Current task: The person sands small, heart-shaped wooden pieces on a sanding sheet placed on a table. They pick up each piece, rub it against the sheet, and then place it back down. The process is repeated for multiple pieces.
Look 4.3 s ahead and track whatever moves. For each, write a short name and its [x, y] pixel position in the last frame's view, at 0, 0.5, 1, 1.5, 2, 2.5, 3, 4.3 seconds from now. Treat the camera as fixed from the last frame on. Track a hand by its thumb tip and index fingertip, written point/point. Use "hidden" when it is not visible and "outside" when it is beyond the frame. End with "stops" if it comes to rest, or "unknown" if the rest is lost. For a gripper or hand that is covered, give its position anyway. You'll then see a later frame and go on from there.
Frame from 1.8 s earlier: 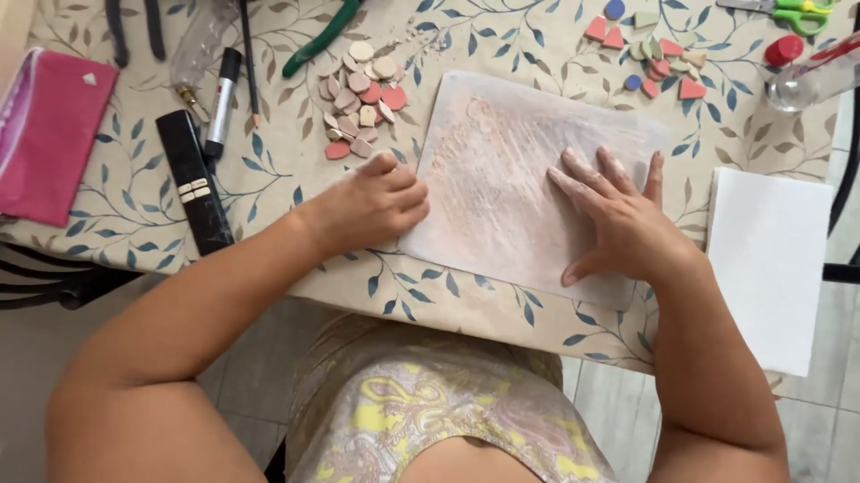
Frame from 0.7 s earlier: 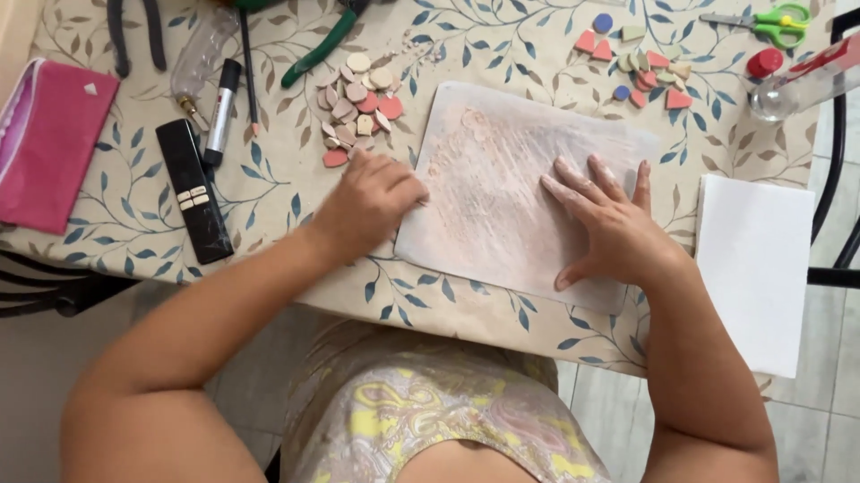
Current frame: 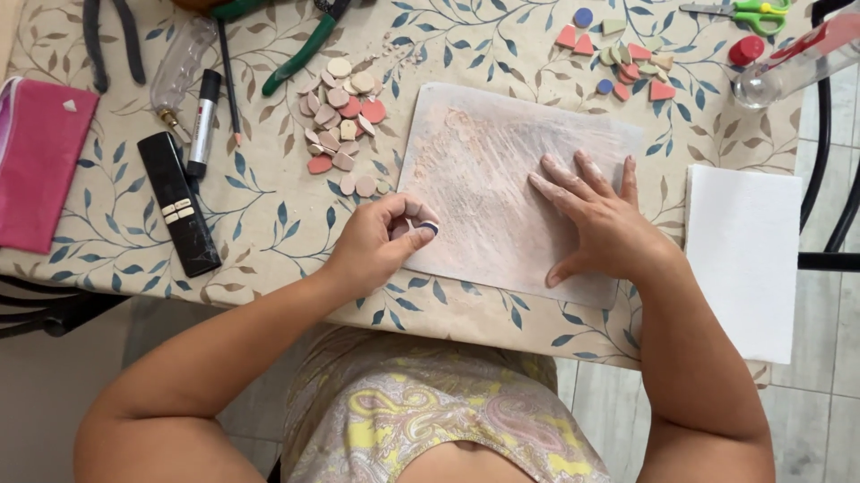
round blue piece: [427, 228] hidden hidden hidden [414, 199] hidden hidden hidden
left hand: [427, 235]/[430, 225] [443, 249]/[447, 252] [442, 239]/[431, 241] [427, 254]/[419, 258] [417, 199]/[414, 192] [451, 255]/[451, 260] [441, 253]/[433, 252] [430, 257]/[421, 260]

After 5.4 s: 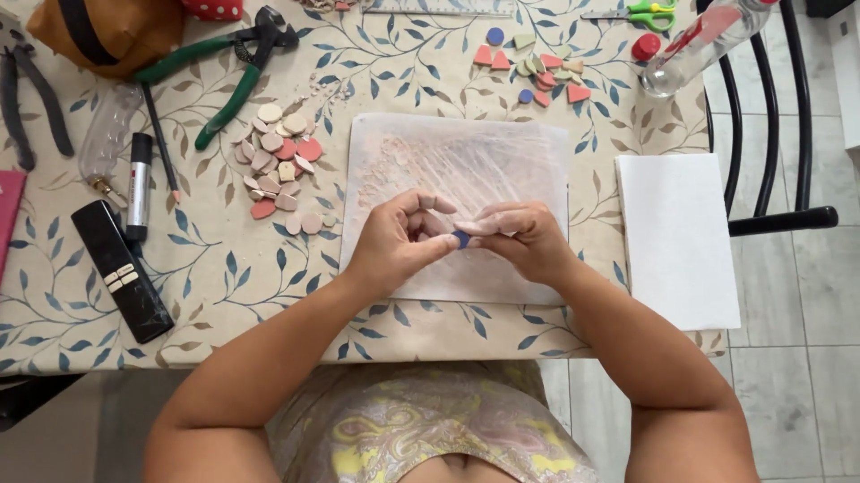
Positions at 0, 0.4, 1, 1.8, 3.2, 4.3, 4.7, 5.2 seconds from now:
left hand: [456, 242]/[455, 208] [451, 237]/[448, 199] [447, 230]/[453, 196] [453, 236]/[463, 221] [412, 260]/[403, 268] [357, 232]/[345, 238] [378, 288]/[369, 291] [338, 219]/[332, 223]
right hand: [465, 244]/[464, 235] [467, 243]/[456, 214] [468, 237]/[458, 215] [470, 239]/[474, 229] [454, 315]/[448, 195] stops

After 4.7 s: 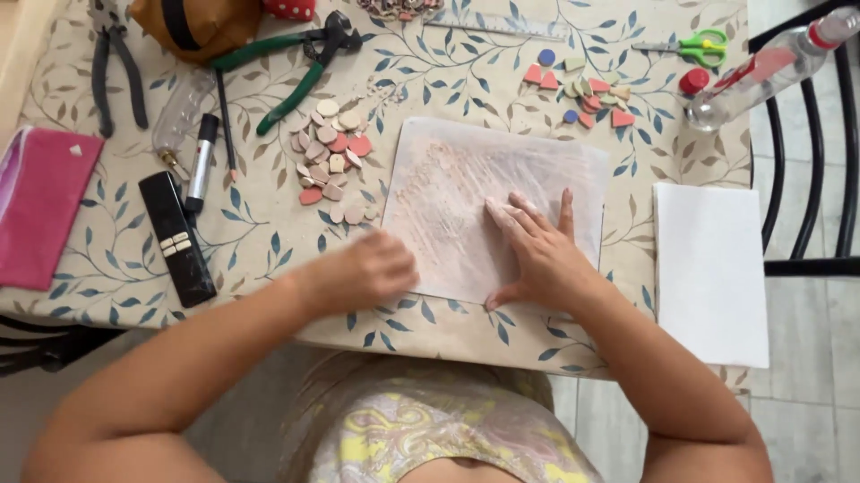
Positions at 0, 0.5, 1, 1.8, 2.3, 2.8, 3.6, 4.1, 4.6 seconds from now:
round blue piece: hidden hidden [486, 227] [494, 234] [492, 240] [570, 144] [577, 77] stops
dusty sanding sheet: [492, 215] [492, 215] [501, 222] [498, 220] [498, 220] [498, 220] [498, 220] [486, 228] [486, 238]
left hand: [411, 283]/[403, 285] [381, 213]/[375, 216] [487, 231]/[490, 218] [493, 241]/[493, 224] [490, 251]/[484, 236] [416, 167]/[416, 184] [417, 233]/[415, 212] [407, 308]/[405, 291] [329, 237]/[328, 235]
right hand: [482, 318]/[489, 205] [483, 316]/[490, 206] [494, 251]/[500, 227] [502, 244]/[511, 233] [489, 249]/[498, 233] [564, 156]/[569, 135] [623, 127]/[622, 110] [585, 182]/[595, 147] [594, 188]/[610, 150]

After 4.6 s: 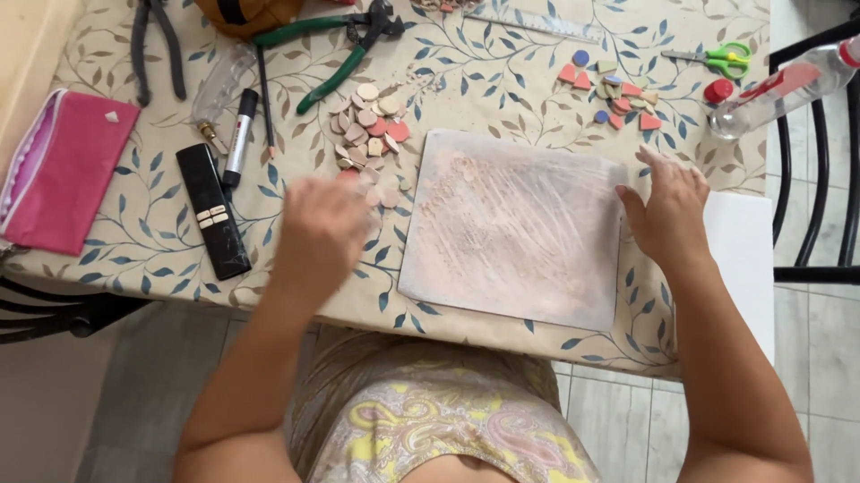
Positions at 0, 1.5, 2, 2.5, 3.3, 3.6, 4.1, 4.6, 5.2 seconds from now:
left hand: [372, 217]/[371, 214] [534, 279]/[519, 282] [518, 261]/[505, 273] [482, 183]/[475, 188] [468, 178]/[457, 186] [477, 198]/[463, 205] [460, 205]/[451, 212] [485, 290]/[469, 291] [458, 248]/[443, 257]
right hand: [622, 188]/[640, 152] [568, 278]/[563, 187] stops

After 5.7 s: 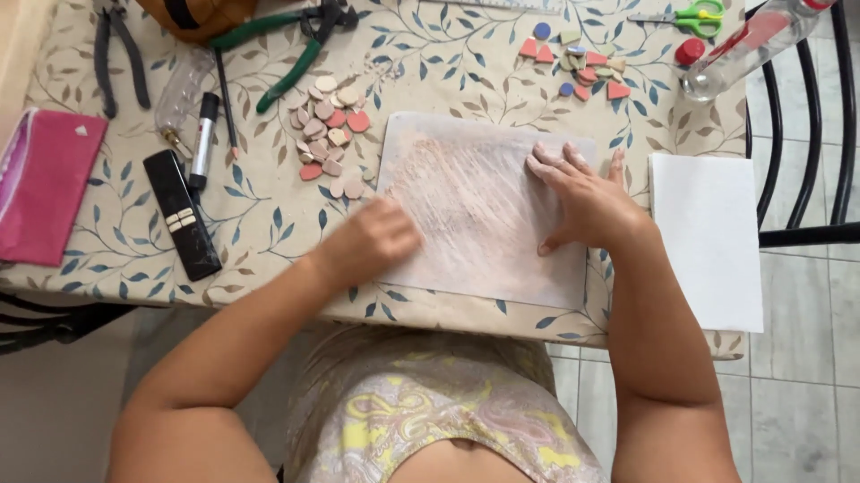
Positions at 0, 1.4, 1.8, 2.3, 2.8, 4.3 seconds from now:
left hand: [423, 238]/[411, 247] [414, 254]/[404, 260] [479, 295]/[468, 296] [480, 296]/[472, 296] [496, 303]/[482, 301] [477, 191]/[475, 171]
right hand: [539, 255]/[529, 162] [538, 260]/[528, 168] [538, 261]/[530, 169] [539, 259]/[531, 170] [538, 259]/[530, 169] [481, 198]/[479, 188]

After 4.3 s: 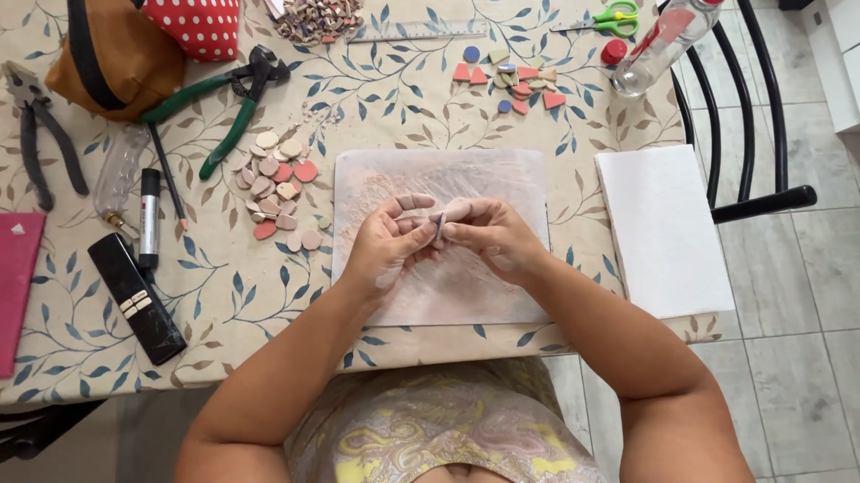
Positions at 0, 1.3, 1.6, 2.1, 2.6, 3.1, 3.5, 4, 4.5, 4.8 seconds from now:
small rounded blue piece: [439, 227] hidden hidden hidden [512, 255] [452, 237] [454, 234] [450, 231] [448, 239] hidden
left hand: [433, 226]/[429, 204] [403, 209]/[401, 184] [399, 205]/[399, 184] [393, 206]/[399, 187] [406, 207]/[402, 178] [443, 237]/[446, 230] [454, 242]/[453, 221] [439, 224]/[447, 225] [444, 241]/[442, 234] [389, 198]/[395, 187]
right hand: [439, 230]/[436, 221] [535, 256]/[532, 263] [505, 205]/[505, 205] [509, 212]/[507, 214] [526, 258]/[512, 253] [464, 233]/[453, 233] [466, 229]/[460, 233] [462, 230]/[464, 241] [455, 230]/[460, 245] [454, 229]/[461, 204]

